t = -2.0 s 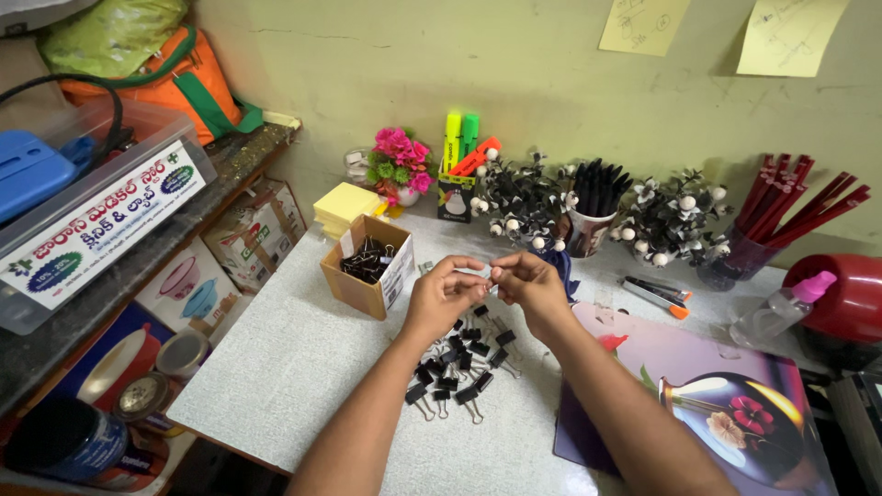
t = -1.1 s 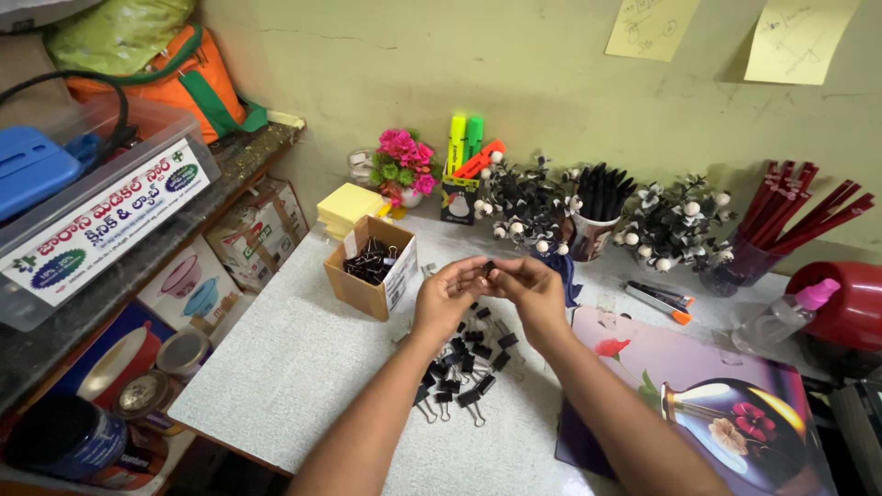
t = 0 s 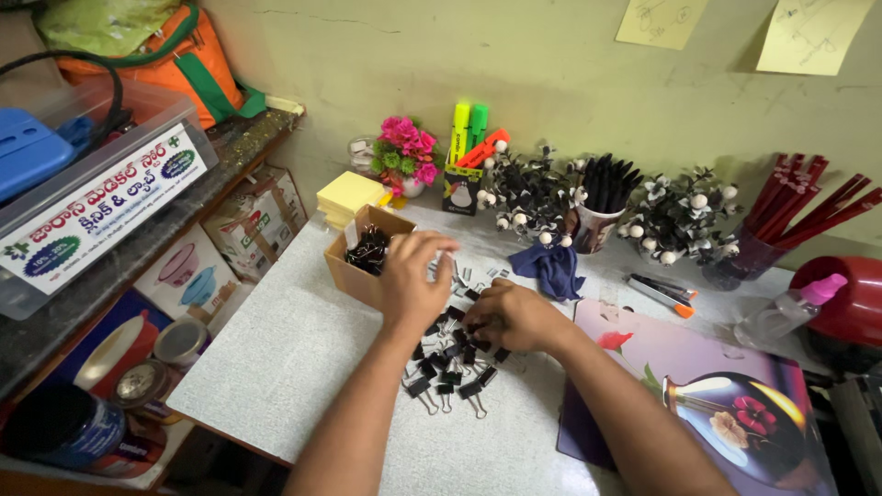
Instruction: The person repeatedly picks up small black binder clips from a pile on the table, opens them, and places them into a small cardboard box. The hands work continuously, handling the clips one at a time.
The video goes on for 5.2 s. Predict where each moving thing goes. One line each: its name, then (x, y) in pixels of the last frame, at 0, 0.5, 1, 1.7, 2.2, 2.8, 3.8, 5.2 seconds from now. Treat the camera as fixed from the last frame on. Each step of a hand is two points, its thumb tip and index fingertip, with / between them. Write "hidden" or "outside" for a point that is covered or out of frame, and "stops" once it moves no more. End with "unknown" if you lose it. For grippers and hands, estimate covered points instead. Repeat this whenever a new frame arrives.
small black binder clip: hidden (477, 276) (495, 265) (487, 265) (476, 270) (382, 240) hidden hidden
left hand: (448, 254)/(453, 247) (465, 273)/(476, 264) (477, 275)/(484, 262) (479, 270)/(478, 266) (489, 272)/(488, 250) (393, 235)/(388, 219) (464, 271)/(471, 262) (477, 270)/(484, 268)
right hand: (484, 339)/(466, 322) (491, 278)/(486, 270) (504, 264)/(493, 252) (500, 264)/(486, 254) (495, 279)/(480, 256) (488, 306)/(469, 296) (469, 318)/(462, 307) (502, 260)/(495, 259)

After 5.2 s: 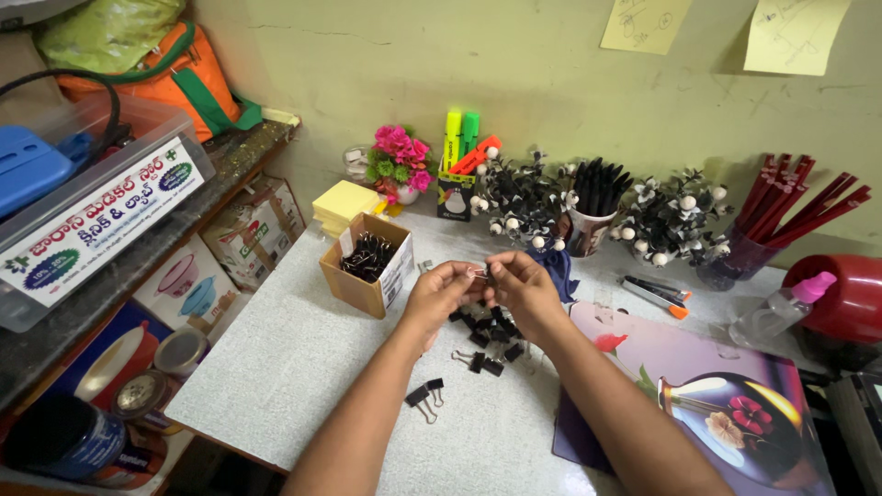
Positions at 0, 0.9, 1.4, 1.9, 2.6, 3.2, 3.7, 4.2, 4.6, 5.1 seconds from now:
small black binder clip: (485, 273) (364, 246) hidden hidden hidden hidden hidden hidden hidden hidden
small black binder clip: hidden hidden hidden (478, 297) (489, 267) (489, 269) (482, 273) (481, 277) (480, 271) (436, 257)
left hand: (471, 274)/(479, 272) (375, 242)/(359, 224) (450, 263)/(450, 247) (451, 265)/(453, 257) (470, 282)/(473, 270) (469, 282)/(472, 270) (466, 282)/(466, 267) (478, 272)/(466, 257) (471, 272)/(468, 260) (450, 259)/(433, 235)
right hand: (496, 264)/(489, 263) (494, 287)/(483, 276) (485, 302)/(478, 286) (488, 310)/(474, 288) (494, 278)/(489, 257) (492, 278)/(489, 257) (490, 280)/(482, 261) (474, 285)/(471, 265) (481, 282)/(478, 263) (478, 285)/(485, 244)

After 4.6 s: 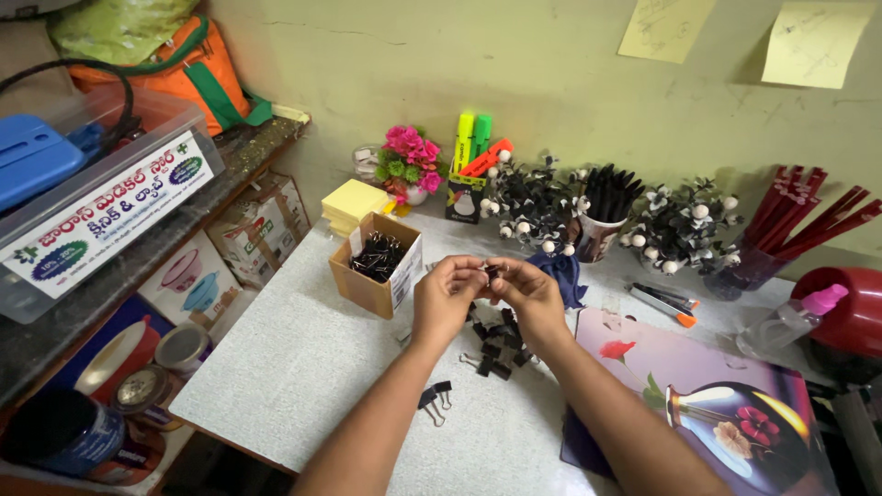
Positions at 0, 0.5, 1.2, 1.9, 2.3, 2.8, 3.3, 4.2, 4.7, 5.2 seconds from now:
small black binder clip: (491, 273) (448, 258) hidden hidden hidden hidden hidden hidden hidden hidden
left hand: (482, 274)/(479, 261) (462, 260)/(446, 236) (428, 248)/(432, 238) (449, 258)/(458, 252) (476, 280)/(481, 270) (474, 288)/(479, 275) (487, 280)/(485, 265) (423, 240)/(419, 234) (485, 281)/(489, 272) (481, 283)/(489, 274)
right hand: (492, 284)/(489, 265) (488, 287)/(497, 247) (463, 375)/(434, 353) (487, 296)/(488, 286) (496, 281)/(490, 275) (498, 283)/(487, 276) (495, 285)/(495, 260) (502, 310)/(503, 296) (514, 263)/(503, 262) (507, 268)/(499, 263)

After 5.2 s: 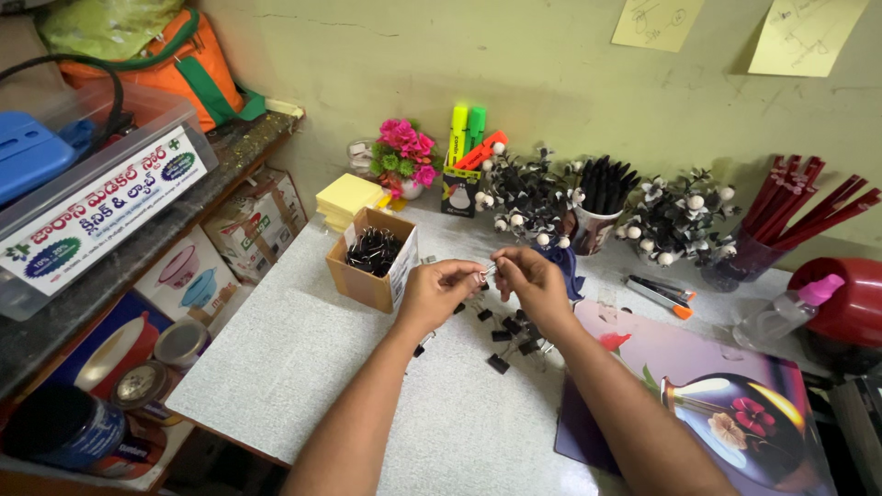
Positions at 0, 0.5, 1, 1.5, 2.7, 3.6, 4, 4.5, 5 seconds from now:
small black binder clip: (492, 270) (492, 272) (493, 271) (486, 275) (365, 239) hidden hidden hidden hidden
left hand: (476, 278)/(484, 269) (477, 279)/(484, 268) (478, 280)/(485, 267) (472, 279)/(479, 270) (379, 229)/(368, 223) (475, 269)/(466, 253) (495, 304)/(497, 291) (490, 287)/(491, 273) (488, 286)/(491, 275)
right hand: (502, 262)/(493, 257) (500, 262)/(493, 258) (501, 261)/(495, 257) (498, 264)/(484, 266) (504, 273)/(494, 256) (504, 295)/(501, 285) (509, 283)/(505, 276) (507, 265)/(500, 266) (507, 262)/(502, 267)

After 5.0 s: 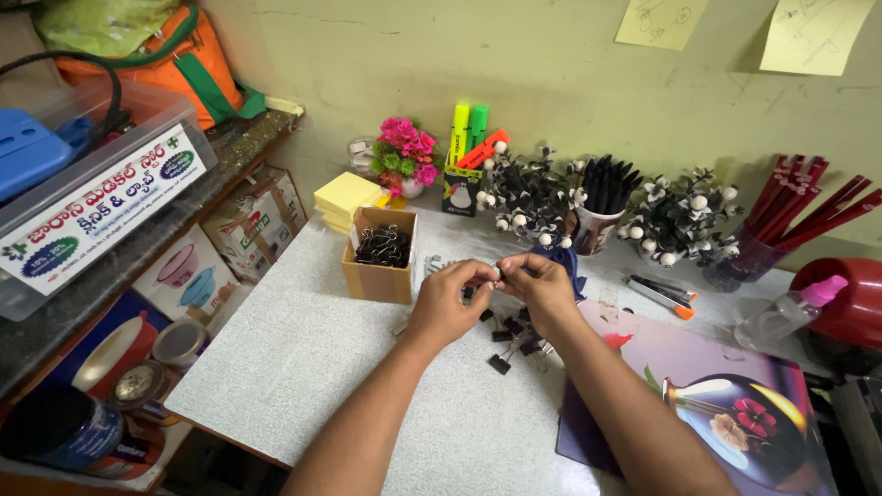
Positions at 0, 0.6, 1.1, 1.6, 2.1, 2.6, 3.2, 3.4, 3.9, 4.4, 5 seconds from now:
small black binder clip: (498, 277) (496, 278) (491, 283) (494, 275) (488, 270) (381, 245) hidden hidden hidden hidden hidden
small black binder clip: hidden hidden hidden hidden hidden hidden hidden (479, 295) (483, 277) (475, 278) (483, 277)
left hand: (489, 286)/(493, 275) (484, 287)/(489, 275) (478, 281)/(480, 275) (490, 278)/(487, 262) (489, 277)/(485, 256) (393, 232)/(393, 224) (462, 258)/(466, 250) (467, 268)/(473, 260) (472, 275)/(477, 265) (463, 269)/(460, 259) (474, 280)/(471, 263)
right hand: (508, 262)/(503, 266) (506, 265)/(502, 270) (503, 267)/(493, 276) (500, 261)/(494, 267) (509, 258)/(490, 265) (499, 291)/(486, 279) (476, 322)/(469, 307) (482, 309)/(475, 288) (489, 287)/(487, 271) (485, 288)/(486, 273) (483, 290)/(487, 264)

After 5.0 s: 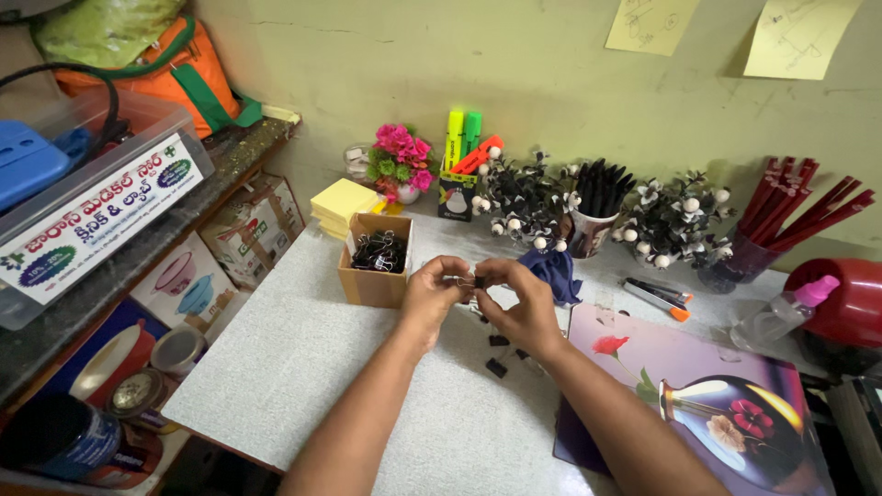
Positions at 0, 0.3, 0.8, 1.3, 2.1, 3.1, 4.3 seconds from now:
small black binder clip: (478, 281) (480, 279) (469, 278) (382, 250) hidden hidden hidden
left hand: (470, 285)/(467, 268) (470, 281)/(475, 261) (481, 277)/(481, 255) (399, 234)/(393, 230) (477, 276)/(476, 269) (476, 285)/(485, 275) (469, 278)/(468, 266)
right hand: (479, 295)/(482, 268) (480, 291)/(481, 262) (476, 293)/(481, 252) (487, 310)/(468, 293) (489, 311)/(480, 299) (504, 270)/(510, 273) (499, 280)/(505, 285)

